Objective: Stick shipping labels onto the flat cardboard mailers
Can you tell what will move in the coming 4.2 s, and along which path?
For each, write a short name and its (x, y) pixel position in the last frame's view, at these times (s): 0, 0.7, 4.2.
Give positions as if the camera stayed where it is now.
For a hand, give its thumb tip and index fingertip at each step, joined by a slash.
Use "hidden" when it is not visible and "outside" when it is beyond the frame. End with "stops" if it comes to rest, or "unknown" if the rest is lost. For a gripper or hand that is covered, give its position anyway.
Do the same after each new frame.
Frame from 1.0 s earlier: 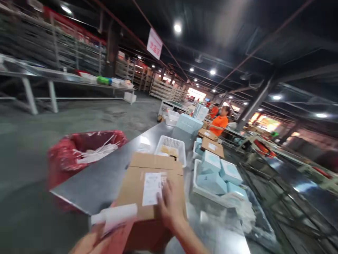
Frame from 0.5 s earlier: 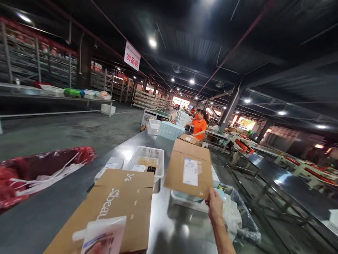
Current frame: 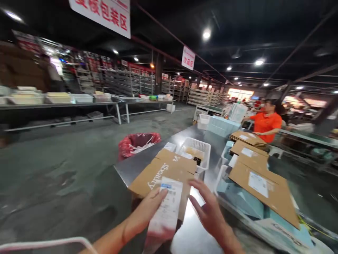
strip of shipping labels: (166, 210) (142, 232) (143, 190)
left hand: (172, 188)/(175, 190) (135, 239)/(119, 251) (140, 200)/(139, 202)
right hand: (192, 194)/(190, 181) (147, 204)/(149, 216) (161, 163)/(164, 169)

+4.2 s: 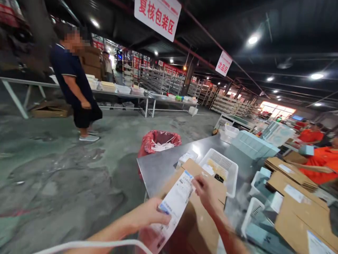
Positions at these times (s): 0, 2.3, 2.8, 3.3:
strip of shipping labels: (172, 208) (158, 213) (171, 226) (190, 245)
flat cardboard mailer: (198, 205) (191, 202) (298, 230) outside
left hand: (168, 222)/(167, 223) (160, 215)/(164, 216) unknown
right hand: (193, 179)/(194, 187) (179, 217)/(181, 198) outside (242, 240)/(234, 219)

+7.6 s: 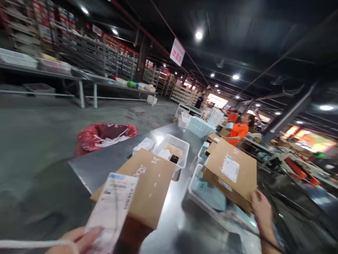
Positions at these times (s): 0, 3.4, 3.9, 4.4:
strip of shipping labels: hidden (108, 239) (120, 227) (112, 190)
right hand: (257, 187)/(258, 189) (132, 201)/(132, 202) (152, 179)/(155, 171) (119, 220)/(120, 204)

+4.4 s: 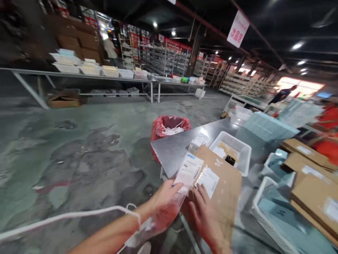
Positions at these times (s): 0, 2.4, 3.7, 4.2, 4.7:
strip of shipping labels: (185, 176) (210, 220) (196, 192) (202, 200) (210, 211)
flat cardboard mailer: (214, 190) outside outside hidden hidden
flat cardboard mailer: hidden (215, 183) (210, 179) (261, 196) outside
left hand: (184, 181)/(185, 184) (216, 211)/(211, 205) (183, 187)/(186, 182) unknown
right hand: (190, 203)/(189, 189) outside (223, 200)/(223, 196) unknown

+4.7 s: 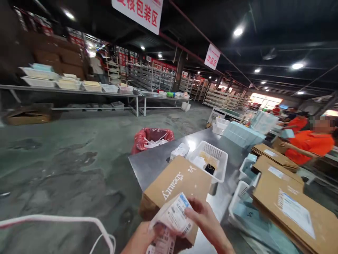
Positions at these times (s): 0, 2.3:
strip of shipping labels: (172, 220) (178, 225)
right hand: (185, 208)/(182, 203) (190, 214)/(189, 212)

